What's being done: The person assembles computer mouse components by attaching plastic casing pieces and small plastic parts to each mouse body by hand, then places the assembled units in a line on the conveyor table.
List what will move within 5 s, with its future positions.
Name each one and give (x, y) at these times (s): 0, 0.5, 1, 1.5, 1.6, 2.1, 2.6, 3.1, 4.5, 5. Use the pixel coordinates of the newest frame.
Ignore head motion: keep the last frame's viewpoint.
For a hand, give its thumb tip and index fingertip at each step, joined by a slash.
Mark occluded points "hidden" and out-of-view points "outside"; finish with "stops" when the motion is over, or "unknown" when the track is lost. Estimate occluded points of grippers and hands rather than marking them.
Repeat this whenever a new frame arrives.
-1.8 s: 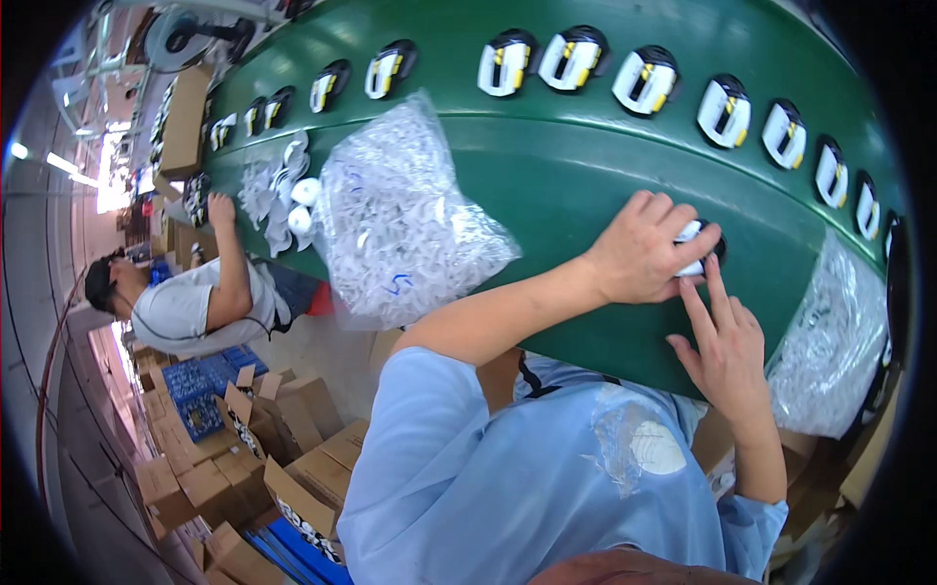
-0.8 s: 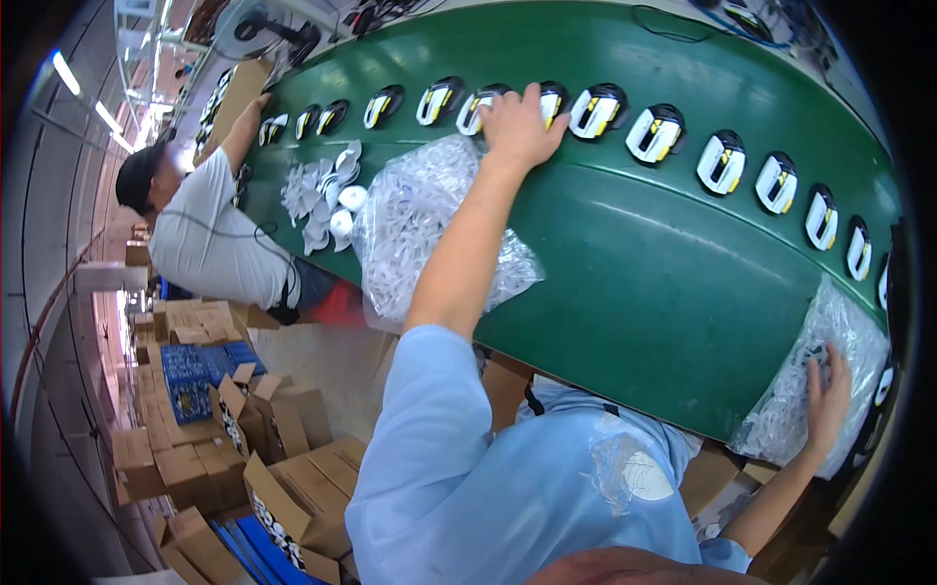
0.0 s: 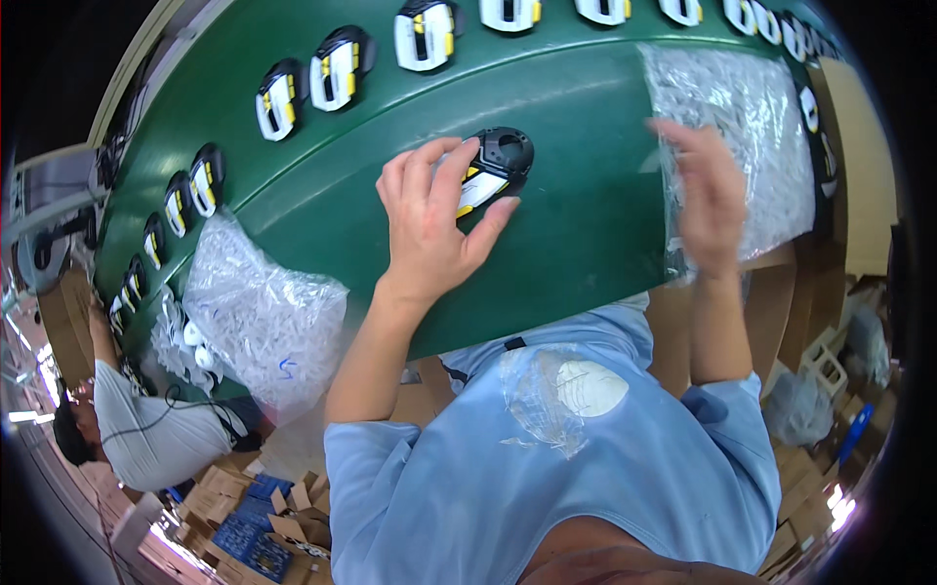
black, white and yellow mouse shell: (486, 170) (486, 161) (488, 168) (500, 164) (492, 161) (211, 149) (195, 174) stops
black, white and yellow mouse shell: (281, 99) (281, 99) (281, 99) (281, 99) (281, 99) (281, 99) (294, 113) (502, 173) stops
small translucent plastic strip: hidden hidden hidden hidden hidden hidden hidden (608, 220) (514, 161) hidden
left hand: (504, 197)/(480, 144) (521, 200)/(508, 197) (503, 191)/(479, 140) (494, 187)/(500, 130) (499, 189)/(503, 135) (245, 122)/(200, 124) (330, 118)/(273, 101) (581, 220)/(556, 176) (508, 209)/(505, 150) (509, 205)/(508, 149)
right hand: (685, 151)/(663, 120) (533, 206)/(530, 184) (530, 175)/(525, 161) (539, 232)/(507, 181) (540, 236)/(500, 181) (684, 170)/(685, 143) (722, 136)/(720, 122) (630, 188)/(603, 148) (543, 182)/(529, 166) (557, 242)/(511, 203)

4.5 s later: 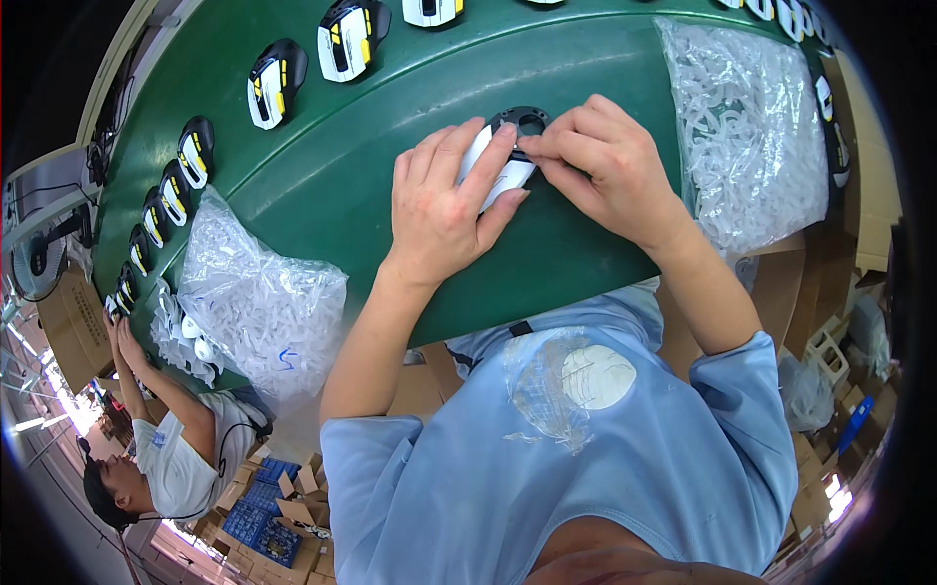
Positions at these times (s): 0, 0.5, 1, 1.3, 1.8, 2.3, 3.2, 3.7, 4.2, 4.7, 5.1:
black, white and yellow mouse shell: (502, 154) (506, 151) (191, 142) hidden hidden hidden (185, 162) stops
black, white and yellow mouse shell: (274, 85) (274, 85) (274, 85) (254, 90) (280, 103) (542, 144) (516, 145) (515, 141) (528, 146) (523, 148) (247, 143)
small translucent plastic strip: hidden hidden hidden hidden hidden (552, 175) (522, 127) (527, 124) hidden hidden hidden
left hand: (510, 189)/(504, 127) (511, 185)/(508, 126) (219, 128)/(173, 134) (273, 94)/(228, 86) (291, 115)/(249, 89) (503, 157)/(494, 150) (522, 169)/(497, 101) (533, 166)/(522, 102) (512, 162)/(503, 104) (507, 163)/(492, 105) (286, 125)/(228, 112)
right hand: (547, 160)/(532, 144) (562, 223)/(513, 183) (644, 181)/(646, 154) (701, 104)/(712, 100) (691, 103)/(696, 97) (574, 166)/(570, 151) (549, 149)/(546, 132) (544, 142)/(539, 128) (545, 224)/(524, 168) (634, 140)/(636, 121) (735, 109)/(737, 97)

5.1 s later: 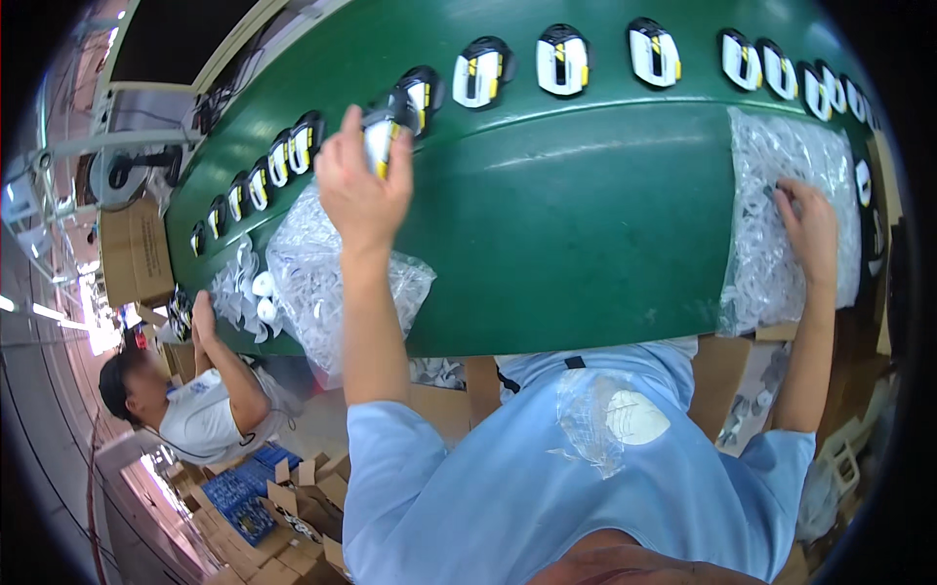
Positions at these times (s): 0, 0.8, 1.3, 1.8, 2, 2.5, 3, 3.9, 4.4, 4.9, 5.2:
black, white and yellow mouse shell: (384, 137) (345, 137) (324, 137) stops
black, white and yellow mouse shell: (417, 99) (390, 116) (547, 179) (602, 199) (611, 186) (611, 186) (601, 196) (380, 116) (350, 130) stops
black, white and yellow mouse shell: (562, 60) (562, 60) (562, 60) (562, 60) (562, 60) (562, 60) (562, 60) (562, 60) (562, 60) (567, 192) (563, 202)
small translucent plastic strip: hidden hidden (758, 188) (690, 190) (625, 213) (628, 239) (614, 193) hidden hidden hidden hidden
left hand: (413, 135)/(365, 108) (402, 126)/(364, 103) (534, 201)/(524, 142) (596, 218)/(590, 165) (619, 227)/(616, 221) (615, 244)/(607, 225) (600, 224)/(606, 171) (394, 118)/(355, 100) (521, 80)/(459, 46) (572, 218)/(552, 155) (567, 232)/(545, 166)
right hand: (784, 193)/(787, 182) (778, 194)/(780, 184) (759, 193)/(765, 188) (704, 202)/(707, 192) (642, 223)/(641, 214) (643, 233)/(641, 224) (628, 217)/(626, 195) (770, 188)/(775, 181) (792, 193)/(798, 194) (753, 227)/(748, 214) (608, 205)/(603, 186)

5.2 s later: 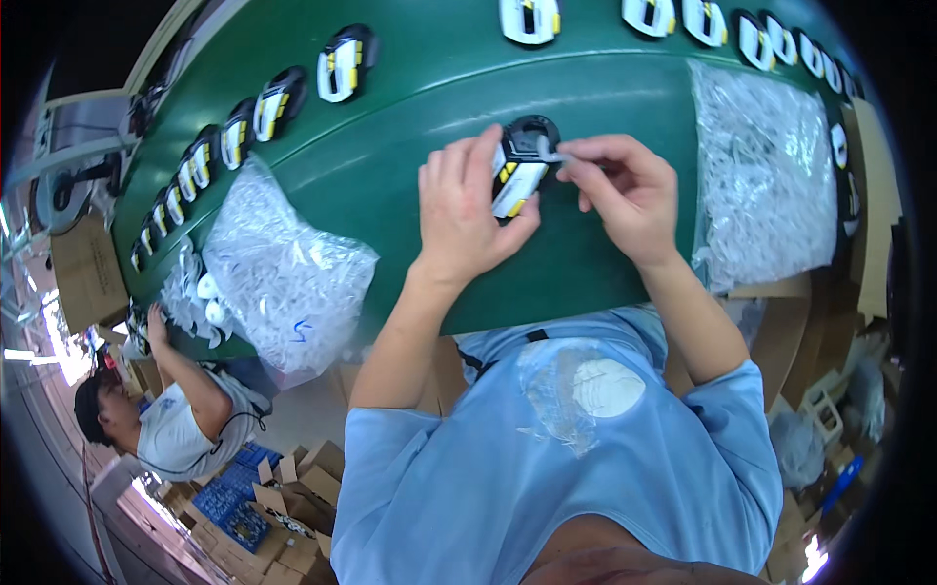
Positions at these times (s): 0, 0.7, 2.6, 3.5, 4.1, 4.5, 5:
black, white and yellow mouse shell: (521, 165) (537, 171) (367, 42) stops
black, white and yellow mouse shell: (529, 15) (529, 15) (526, 32) (588, 164) (628, 192) (618, 181) (641, 221)
small translucent plastic strip: hidden hidden (797, 166) (584, 153) hidden hidden hidden
left hand: (527, 198)/(499, 127) (535, 202)/(526, 133) (507, 55)/(459, 8) (573, 200)/(573, 134) (532, 162)/(532, 104) (527, 150)/(524, 89) (559, 210)/(566, 154)
right hand: (572, 168)/(566, 147) (570, 167)/(566, 154) (785, 169)/(788, 159) (598, 198)/(595, 168) (635, 300)/(639, 286) (694, 355)/(696, 353) (737, 320)/(753, 297)

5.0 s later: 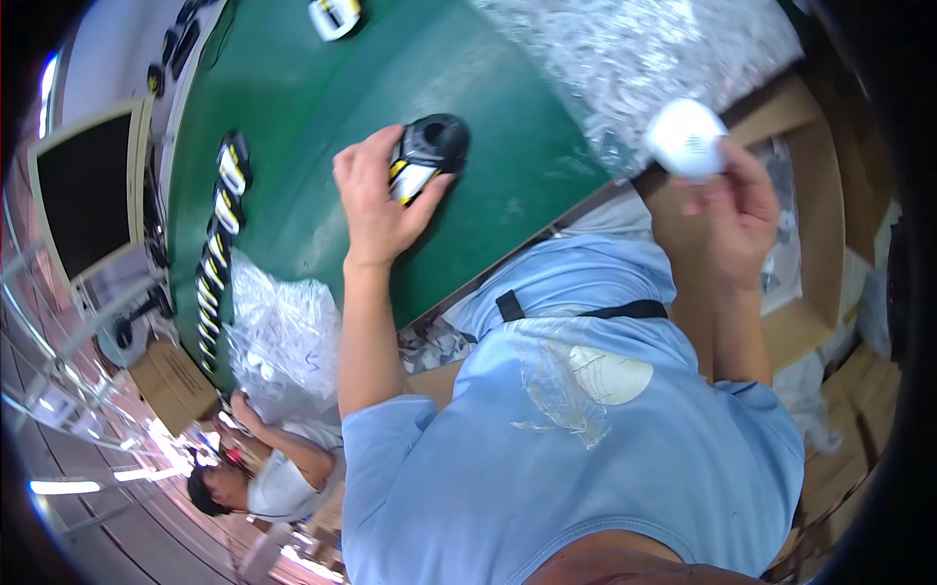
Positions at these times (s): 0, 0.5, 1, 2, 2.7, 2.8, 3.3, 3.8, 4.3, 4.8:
black, white and yellow mouse shell: (425, 158) (395, 175) (403, 170) (403, 172) (411, 170) (406, 169) (410, 170) (398, 168) (362, 202) (381, 217)
white mouse back cover: (685, 139) (423, 152) (434, 144) (431, 153) (441, 154) (436, 152) (430, 149) (421, 144) (392, 176) (390, 169)
left hand: (442, 177)/(402, 131) (446, 188)/(402, 136) (449, 187)/(405, 131) (461, 183)/(397, 127) (464, 178)/(420, 133) (461, 174)/(419, 132) (460, 168)/(420, 131) (455, 169)/(401, 134) (391, 188)/(391, 149) (381, 185)/(439, 180)
right hand: (707, 178)/(709, 138) (476, 155)/(439, 130) (469, 170)/(418, 122) (468, 161)/(433, 132) (478, 158)/(442, 134) (478, 154)/(438, 132) (261, 132)/(234, 66) (152, 161)/(132, 90) (430, 197)/(375, 161) (408, 241)/(377, 170)

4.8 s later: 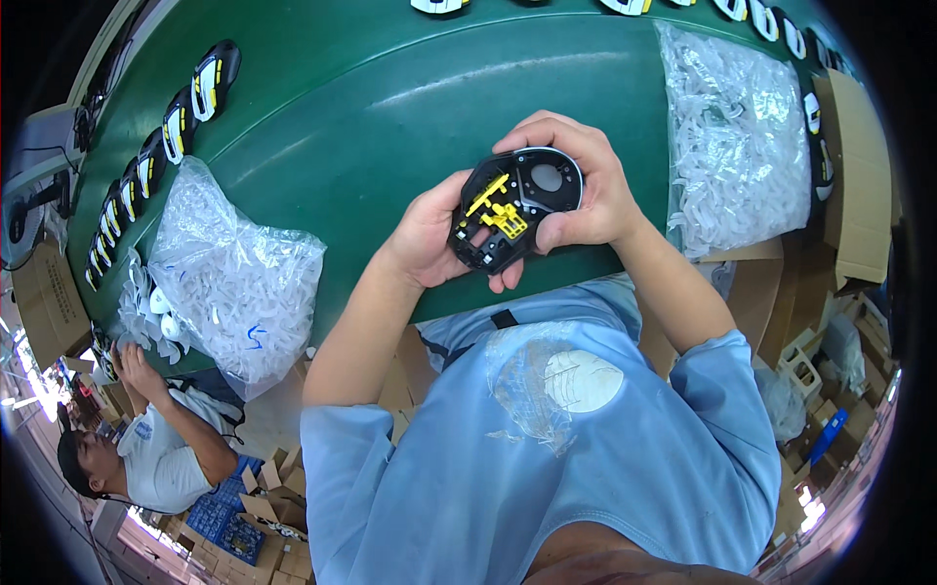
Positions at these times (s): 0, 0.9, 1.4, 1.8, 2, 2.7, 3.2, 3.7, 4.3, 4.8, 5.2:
black, white and yellow mouse shell: (514, 206) (480, 154) (504, 168) (504, 168) (504, 168) (504, 168) (475, 155) (508, 164) (506, 161) (519, 160) (510, 163)
white mouse back cover: (536, 160) (510, 140) (526, 153) (526, 153) (526, 153) (526, 153) (507, 135) (545, 147) (550, 144) (565, 145) (553, 147)
left hand: (470, 160)/(537, 189) (491, 188)/(492, 144) (500, 145)/(461, 73) (608, 89)/outside (579, 72)/outside outside (477, 177)/(469, 120) (518, 185)/(485, 113) (540, 177)/(501, 103) (535, 184)/(499, 124) (521, 182)/(482, 123)
right hand: (524, 244)/(502, 148) (539, 134)/(528, 113) (562, 89)/(546, 71) (657, 128)/(644, 113) (641, 134)/(627, 119) (622, 140)/(610, 131) (614, 135)/(605, 123) outside (458, 4)/outside (437, 57)/outside outside

